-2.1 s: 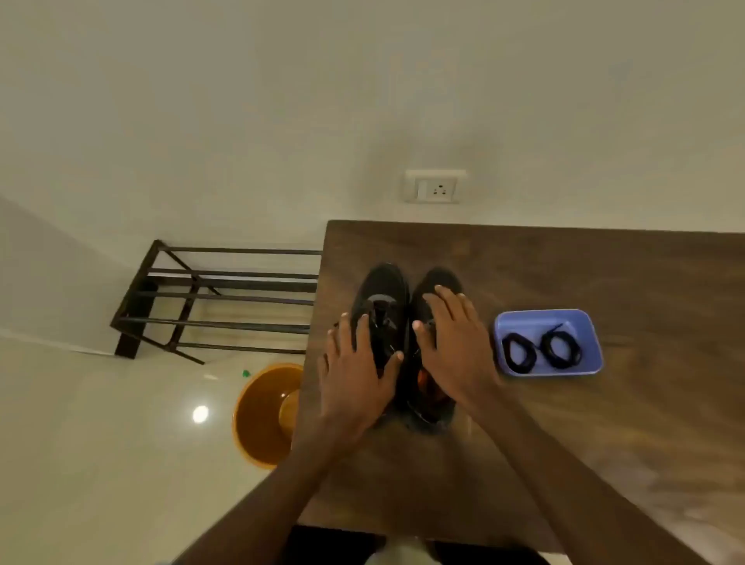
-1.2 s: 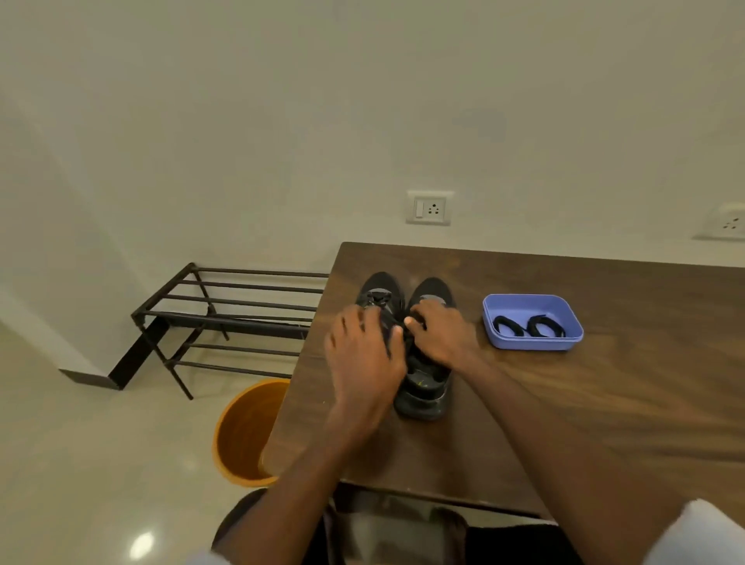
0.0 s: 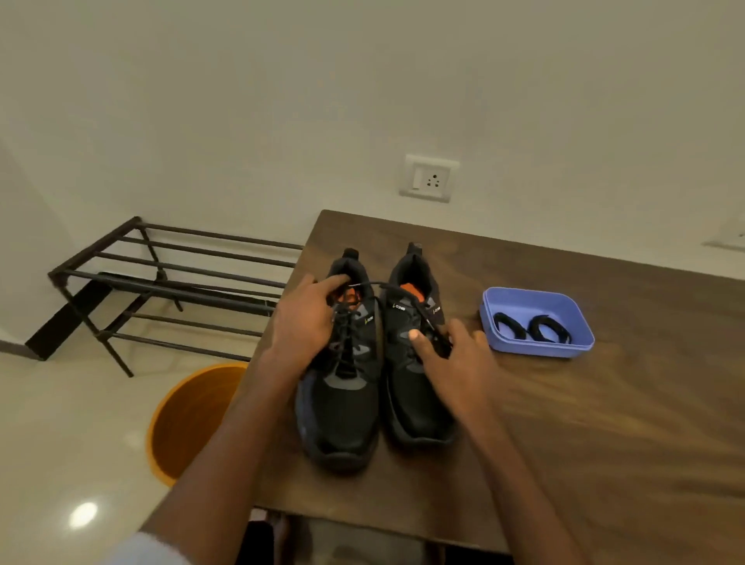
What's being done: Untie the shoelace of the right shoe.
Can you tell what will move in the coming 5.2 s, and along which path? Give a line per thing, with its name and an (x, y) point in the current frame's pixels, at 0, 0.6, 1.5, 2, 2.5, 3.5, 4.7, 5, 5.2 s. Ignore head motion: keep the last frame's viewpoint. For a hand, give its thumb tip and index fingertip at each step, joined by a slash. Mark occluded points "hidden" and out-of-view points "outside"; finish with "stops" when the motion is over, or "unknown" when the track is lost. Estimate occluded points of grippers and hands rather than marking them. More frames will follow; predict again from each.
black sneaker with orange tongue: (343, 363) (333, 324) stops
black shoelace: (419, 324) (422, 320) (429, 309) (428, 312) (430, 323) (425, 315) (423, 313) stops
left hand: (339, 298)/(347, 270) (388, 283)/(398, 269) (328, 227)/(343, 242) (377, 271)/(375, 275) (394, 266)/(387, 266) (421, 294)/(426, 292) (395, 292)/(398, 250) (397, 280)/(401, 258) (369, 263)/(386, 254)
right hand: (413, 332)/(435, 335) (437, 315)/(447, 311) (484, 303)/(471, 301) (501, 302)/(486, 298) (497, 314)/(491, 320) (412, 331)/(431, 286) (438, 311)/(435, 307) (408, 321)/(414, 306) (432, 315)/(433, 305)

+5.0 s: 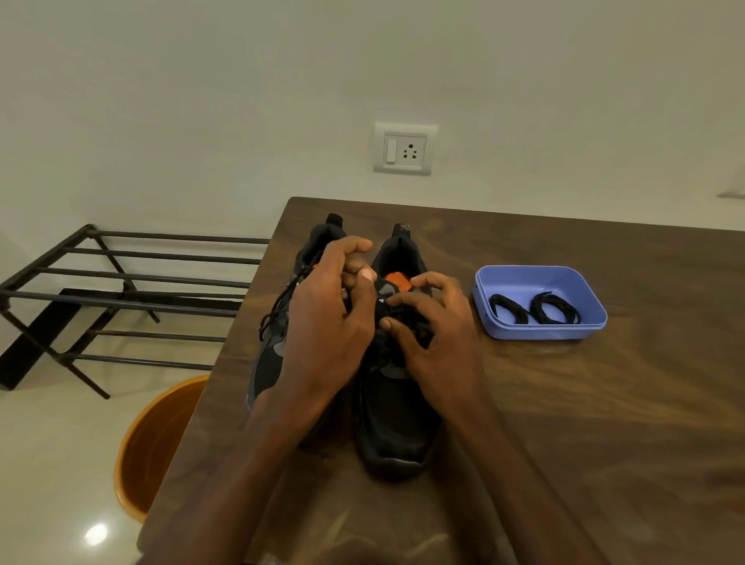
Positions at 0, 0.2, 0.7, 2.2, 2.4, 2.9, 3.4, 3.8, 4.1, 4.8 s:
black shoelace: (391, 312) (396, 308) (417, 313) (416, 321) (405, 319) (413, 318) (402, 310) (403, 314) (398, 313) (392, 301)
left hand: (364, 270)/(368, 242) (327, 251)/(347, 238) (396, 278)/(422, 256) (401, 288)/(401, 286) (383, 275)/(385, 276) (392, 287)/(397, 277) (377, 279)/(384, 276) (391, 291)/(389, 265) (366, 283)/(376, 278) (349, 261)/(356, 259)
right hand: (386, 317)/(392, 298) (415, 307)/(414, 295) (446, 301)/(449, 293) (439, 320)/(464, 274) (385, 354)/(405, 279) (396, 347)/(407, 276) (387, 335)/(402, 276) stops

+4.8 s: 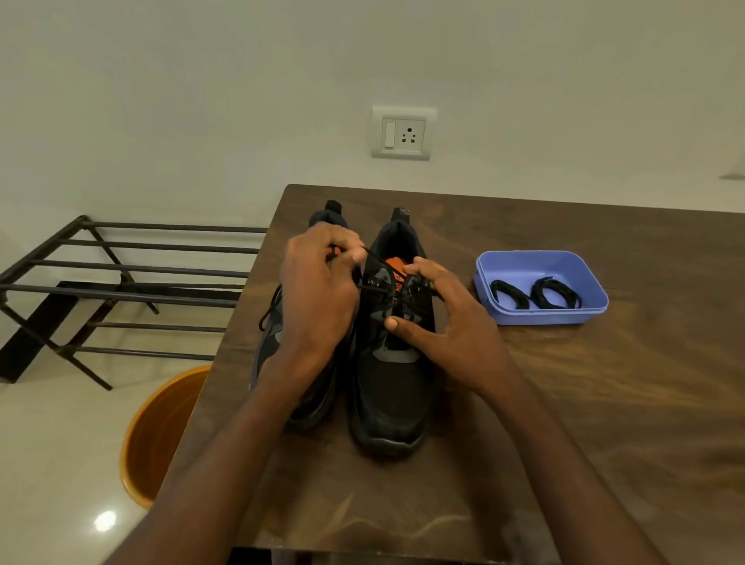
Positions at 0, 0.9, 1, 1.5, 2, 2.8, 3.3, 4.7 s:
black shoelace: (393, 288) (393, 298) (393, 297) (392, 306) (395, 307) (402, 301) (402, 299) (401, 308)
left hand: (349, 248)/(357, 246) (373, 267)/(373, 273) (370, 268)/(376, 273) (375, 282)/(354, 317) (392, 314)/(391, 262) (395, 316)/(384, 263) (396, 317)/(385, 265) (387, 277)/(394, 272)
right hand: (389, 323)/(403, 265) (389, 324)/(405, 263) (386, 325)/(402, 264) (404, 294)/(407, 265) (405, 284)/(396, 270) (414, 275)/(413, 250) (414, 276)/(407, 251) (378, 358)/(402, 267)

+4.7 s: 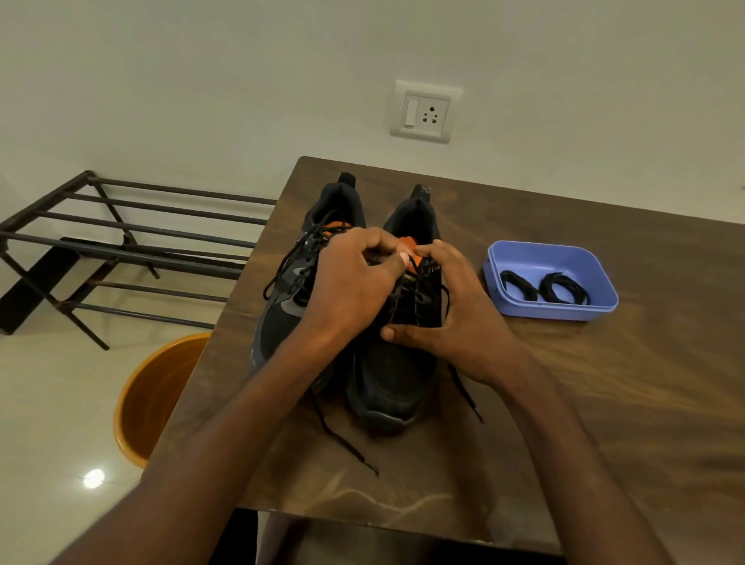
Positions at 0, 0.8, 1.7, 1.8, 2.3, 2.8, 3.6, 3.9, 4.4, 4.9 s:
black shoelace: (411, 287) (411, 286) (404, 277) (398, 267) (400, 284) (395, 288) (396, 286) (421, 273) (424, 270) (433, 271)
left hand: (401, 253)/(407, 250) (401, 266)/(398, 256) (357, 231)/(376, 235) (351, 210)/(367, 218) (393, 238)/(391, 253) (388, 283)/(410, 221) (405, 310)/(401, 248) stops
right hand: (385, 334)/(415, 246) (382, 331)/(414, 243) (384, 332)/(416, 247) (381, 334)/(412, 245) (388, 313)/(413, 249) (409, 275)/(403, 258) (408, 274)/(401, 262) (452, 264)/(452, 235) (469, 261)/(481, 232) (501, 247)/(504, 236)

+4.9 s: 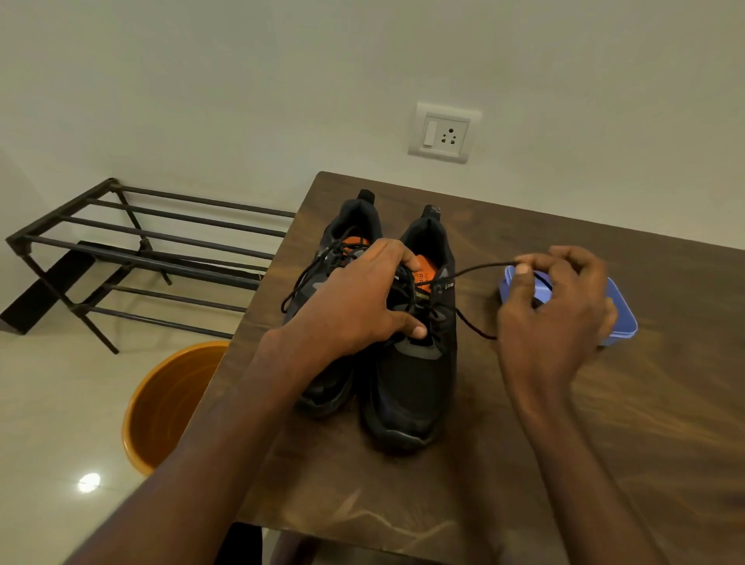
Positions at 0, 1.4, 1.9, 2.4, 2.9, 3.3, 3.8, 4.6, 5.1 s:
black shoelace: (454, 291) (458, 312) (433, 313) (432, 311) (433, 310) (429, 310) (424, 312) (421, 310) (413, 310)
left hand: (427, 329)/(422, 264) (428, 326)/(432, 280) (433, 296)/(429, 295) (419, 281)/(430, 284) (420, 251)/(429, 262) (421, 266)/(429, 273) (417, 293)/(427, 284) (411, 296)/(414, 287) (387, 222)/(392, 231)
right hand: (524, 270)/(527, 259) (513, 284)/(502, 281) (440, 325)/(451, 268) (412, 351)/(438, 268) (412, 353)/(436, 266) (412, 353)/(436, 265) (410, 350)/(433, 264) (412, 355)/(436, 267) (413, 355)/(437, 267)

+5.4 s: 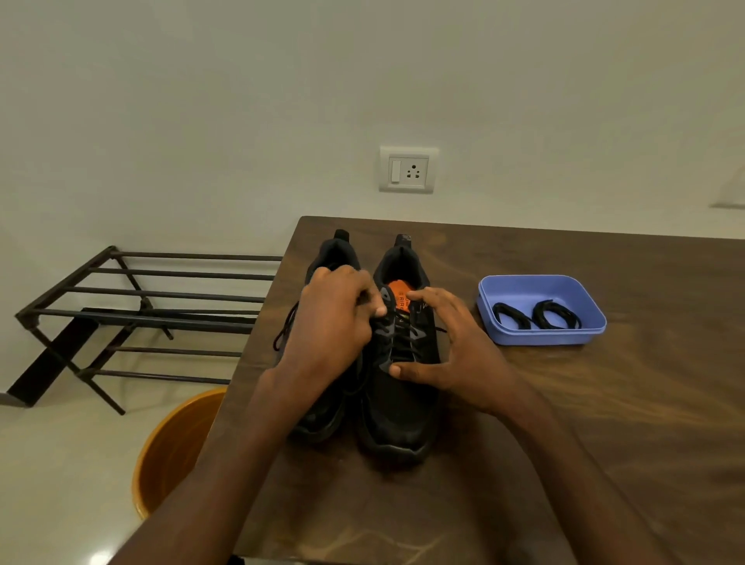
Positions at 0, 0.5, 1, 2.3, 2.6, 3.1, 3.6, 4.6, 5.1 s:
black shoelace: (396, 331) (395, 326) (396, 331) (394, 333) (410, 322) (409, 319) (404, 328) (402, 341) (403, 343)
left hand: (375, 299)/(377, 304) (374, 283)/(382, 291) (408, 328)/(380, 361) (390, 349)/(391, 292) (390, 349)/(391, 293) (391, 349)/(391, 293) (393, 351)/(391, 295) (398, 321)/(399, 326) (408, 323)/(406, 323)
right hand: (394, 373)/(408, 290) (393, 373)/(407, 292) (397, 342)/(403, 300) (397, 324)/(395, 319) (436, 311)/(445, 286) (441, 292)/(441, 290) (423, 310)/(417, 305) (391, 357)/(395, 298) (386, 374)/(397, 297)

